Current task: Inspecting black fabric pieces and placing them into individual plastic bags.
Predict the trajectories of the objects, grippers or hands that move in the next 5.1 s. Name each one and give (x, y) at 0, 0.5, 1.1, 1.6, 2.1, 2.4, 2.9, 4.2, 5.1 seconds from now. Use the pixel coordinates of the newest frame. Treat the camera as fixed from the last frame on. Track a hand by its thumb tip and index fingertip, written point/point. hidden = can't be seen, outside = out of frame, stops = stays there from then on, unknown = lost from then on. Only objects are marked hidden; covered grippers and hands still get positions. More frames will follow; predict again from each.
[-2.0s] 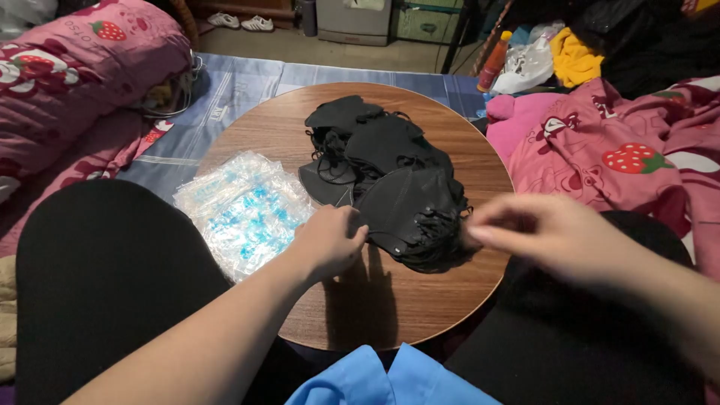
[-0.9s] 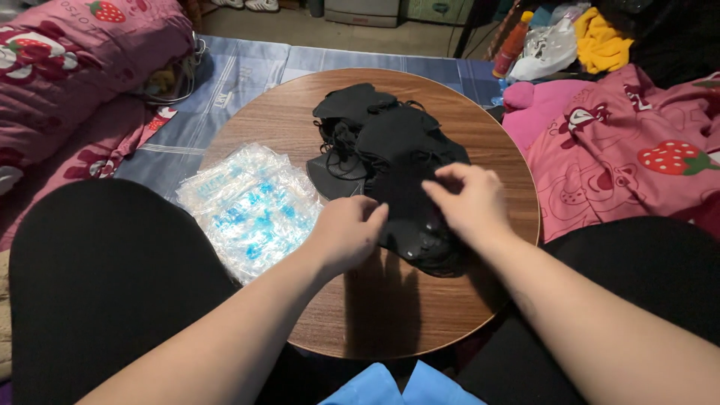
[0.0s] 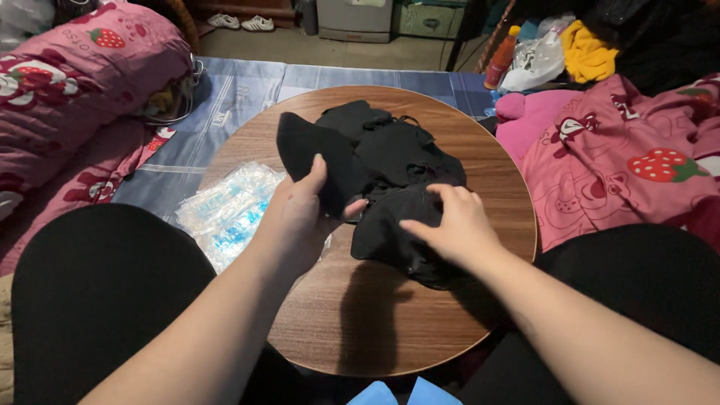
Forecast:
black fabric mask: (323, 161) (333, 170) (344, 189) (330, 174) hidden hidden hidden (370, 214) hidden
black fabric mask: (396, 225) (390, 231) (407, 168) (376, 180) (394, 206) (394, 207) (395, 213) hidden hidden
black fabric mask: hidden hidden hidden hidden hidden hidden hidden (424, 213) (387, 190)
left hand: (321, 146)/(333, 155) (325, 143)/(346, 164) (329, 162)/(349, 189) (355, 167)/(375, 192) (406, 188)/(410, 215) (407, 192)/(410, 219) (394, 201)/(394, 229) (365, 192)/(375, 226) (343, 160)/(380, 199)
right hand: (410, 225)/(431, 189) (400, 248)/(412, 207) (432, 170)/(438, 160) (409, 221)/(372, 198) (411, 182)/(418, 161) (407, 180)/(414, 164) (406, 185)/(417, 151) (436, 217)/(450, 206) (392, 209)/(391, 213)

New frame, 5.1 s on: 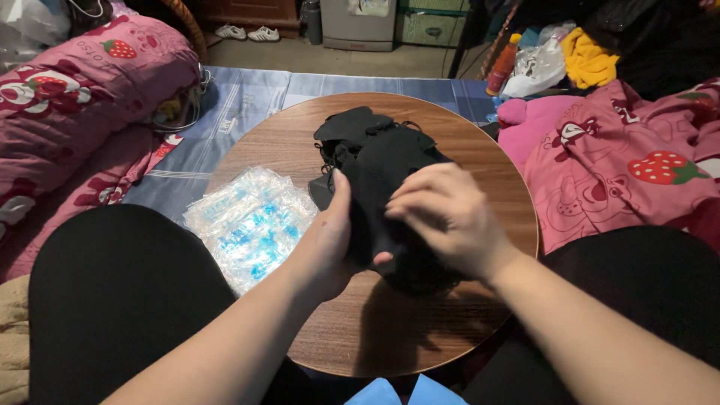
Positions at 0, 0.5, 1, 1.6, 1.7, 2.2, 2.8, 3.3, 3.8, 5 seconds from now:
black fabric mask: (388, 191) (399, 197) (393, 214) (398, 218) (399, 225) (394, 225) hidden hidden hidden hidden
left hand: (345, 162)/(382, 201) (380, 180)/(393, 207) (404, 192)/(408, 225) (405, 199)/(407, 235) (405, 212)/(401, 243) (400, 219)/(393, 257) (339, 175)/(355, 211) (346, 176)/(360, 209) (343, 173)/(356, 204) (347, 169)/(366, 206)
right hand: (393, 209)/(392, 213) (424, 181)/(429, 161) (411, 181)/(408, 168) (413, 183)/(414, 158) (406, 186)/(401, 157) (400, 205)/(395, 180) (432, 228)/(449, 200) (432, 238)/(453, 201) (417, 232)/(428, 213) (461, 181)/(460, 181)

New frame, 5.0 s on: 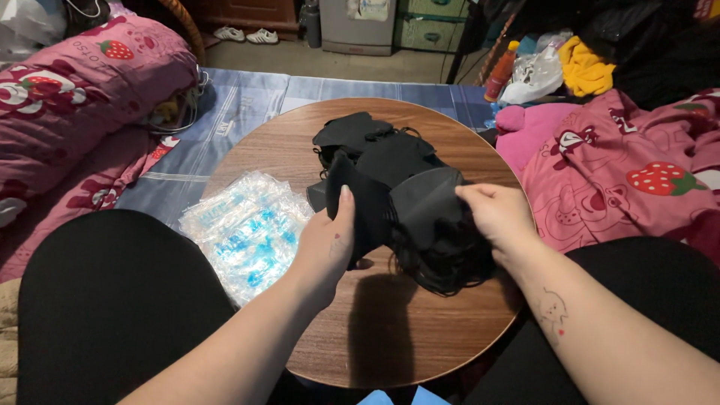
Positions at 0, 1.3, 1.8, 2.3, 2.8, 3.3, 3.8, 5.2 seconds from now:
black fabric mask: (362, 205) (345, 192) (358, 194) hidden hidden hidden (361, 187) (350, 196)
black fabric mask: (430, 206) (396, 193) (403, 206) (396, 219) (399, 215) (391, 227) hidden hidden
left hand: (346, 177)/(365, 213) (358, 168)/(386, 209) (397, 198)/(394, 218) (418, 209)/(408, 229) (391, 226)/(389, 223) (395, 239)/(390, 218) (344, 172)/(363, 206) (326, 169)/(353, 202)
right hand: (459, 188)/(459, 188) (389, 214)/(381, 220) (424, 183)/(433, 163) (405, 192)/(405, 171) (401, 194)/(415, 155) (390, 207)/(390, 174) (412, 212)/(409, 209) (411, 232)/(421, 223)

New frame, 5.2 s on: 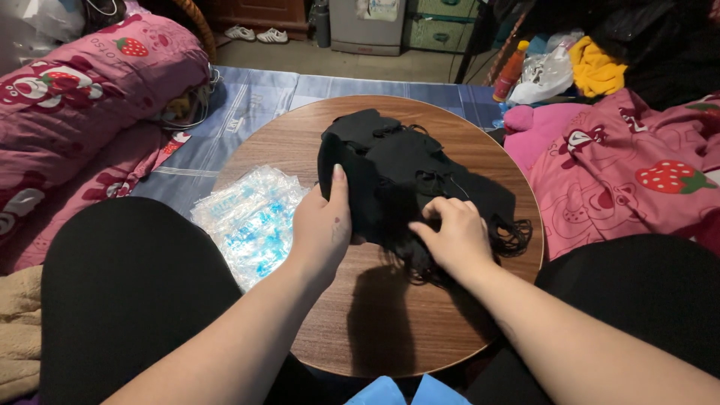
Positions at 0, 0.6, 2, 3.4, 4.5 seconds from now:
black fabric mask: (358, 189) (336, 183) hidden (349, 184) (366, 200)
black fabric mask: (425, 214) (414, 178) (397, 207) hidden hidden
black fabric mask: hidden hidden hidden (399, 212) (441, 165)
left hand: (335, 162)/(360, 195) (316, 164)/(341, 191) (402, 219)/(394, 232) (330, 161)/(348, 201) (352, 177)/(365, 218)
right hand: (417, 227)/(427, 219) (447, 177)/(449, 175) (412, 187)/(405, 151) (401, 240)/(412, 216) (459, 155)/(464, 145)

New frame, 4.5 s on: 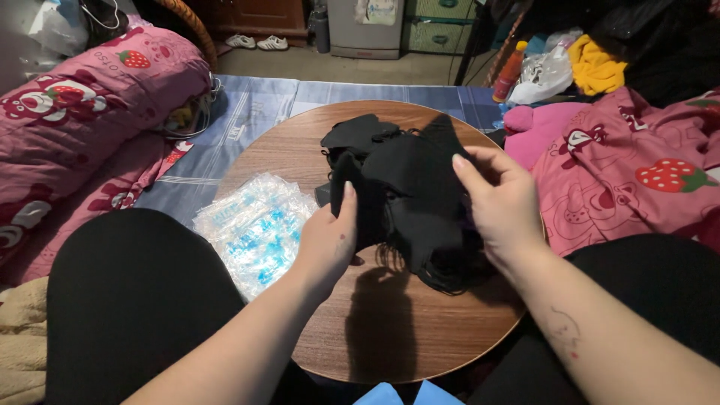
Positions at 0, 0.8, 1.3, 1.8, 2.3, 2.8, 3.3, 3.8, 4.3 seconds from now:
black fabric mask: (362, 205) hidden hidden hidden hidden hidden hidden (384, 204) (383, 204)
black fabric mask: (436, 169) (392, 205) (388, 207) (389, 203) (398, 205) (396, 206) (401, 206) hidden hidden
black fabric mask: hidden hidden hidden hidden hidden hidden (489, 204) (478, 197) (464, 202)
left hand: (347, 183)/(363, 223) (353, 163)/(393, 204) (402, 195)/(399, 220) (400, 210)/(391, 229) (392, 237)/(391, 218) (393, 232)/(390, 215) (390, 234)/(387, 216) (381, 210)/(385, 234) (377, 203)/(383, 231)
right hand: (454, 159)/(460, 148) (411, 185)/(413, 166) (408, 190)/(406, 169) (409, 190)/(416, 163) (389, 205)/(402, 168) (387, 208)/(398, 171) (388, 207)/(400, 171) (466, 204)/(498, 185) (465, 209)/(478, 192)

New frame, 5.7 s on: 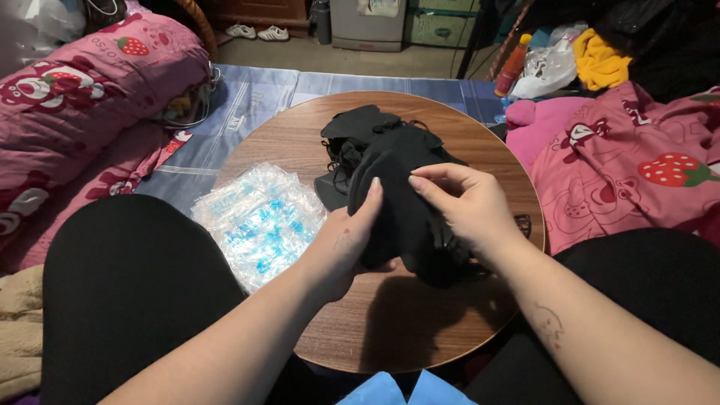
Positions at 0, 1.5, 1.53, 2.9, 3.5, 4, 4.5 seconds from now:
black fabric mask: (398, 205) (384, 197) (378, 203) hidden hidden hidden hidden
black fabric mask: hidden hidden hidden (446, 164) (405, 209) (399, 218) (397, 240)
left hand: (386, 169)/(396, 211) (385, 181)/(387, 219) (379, 177)/(381, 216) (360, 180)/(362, 214) (384, 169)/(398, 215) (407, 199)/(405, 225) (414, 205)/(406, 238)
right hand: (413, 181)/(414, 169) (407, 211)/(405, 183) (410, 209)/(408, 186) (474, 143)/(471, 142) (412, 172)/(413, 163) (404, 174)/(401, 167) (392, 178)/(376, 180)

